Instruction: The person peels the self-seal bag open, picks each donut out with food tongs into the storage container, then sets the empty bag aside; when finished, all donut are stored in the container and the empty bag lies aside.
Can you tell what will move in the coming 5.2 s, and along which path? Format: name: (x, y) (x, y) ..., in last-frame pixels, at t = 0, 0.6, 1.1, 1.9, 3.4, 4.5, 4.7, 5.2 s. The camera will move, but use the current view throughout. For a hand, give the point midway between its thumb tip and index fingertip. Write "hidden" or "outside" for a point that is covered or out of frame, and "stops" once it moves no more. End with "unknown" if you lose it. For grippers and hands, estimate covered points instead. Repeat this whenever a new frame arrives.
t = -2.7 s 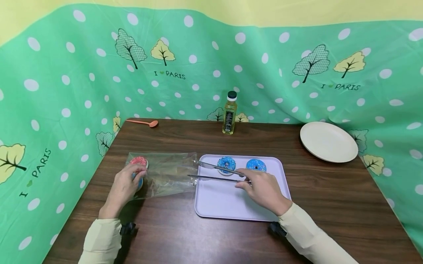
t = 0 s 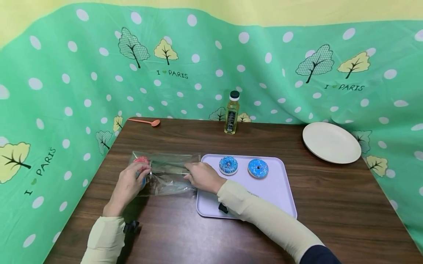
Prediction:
metal food tongs: (171, 169) (170, 168) (177, 170) (202, 175) (265, 191) (266, 199) (268, 202) (256, 185)
red sprinkled donut: (142, 163) (142, 162) (147, 164) (166, 172) (217, 184) (228, 191) (230, 193) (228, 196)
right hand: (191, 175) (189, 175) (193, 172) (218, 177) (288, 199) (289, 207) (292, 209) (280, 192)

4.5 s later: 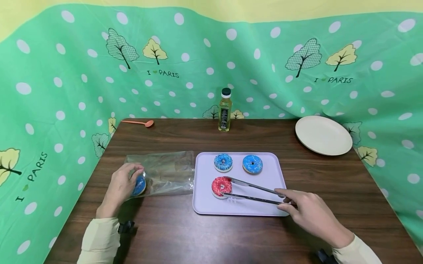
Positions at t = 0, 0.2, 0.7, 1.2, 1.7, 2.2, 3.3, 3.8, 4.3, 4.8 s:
metal food tongs: (261, 194) (262, 196) (250, 180) (227, 171) (208, 171) (193, 173) (172, 176) (168, 178) (178, 175) (192, 172)
blue sprinkled donut: (138, 185) (138, 185) (138, 185) (138, 185) (138, 185) (138, 185) (138, 185) (137, 184) (145, 180) (158, 175)
right hand: (283, 200) (286, 202) (274, 186) (245, 175) (225, 173) (209, 172) (186, 175) (183, 177) (193, 174) (209, 172)

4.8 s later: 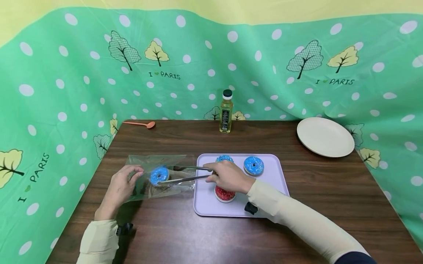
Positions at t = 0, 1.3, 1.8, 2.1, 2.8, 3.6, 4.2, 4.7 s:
metal food tongs: (193, 173) (241, 178) (264, 185) (277, 191) (294, 201) (300, 202) (302, 180) (311, 178)
blue sprinkled donut: (159, 176) (204, 169) (225, 173) (237, 178) (254, 189) (257, 191) stops
right hand: (210, 173) (264, 184) (290, 193) (305, 201) (326, 214) (332, 213) (327, 195) (331, 192)

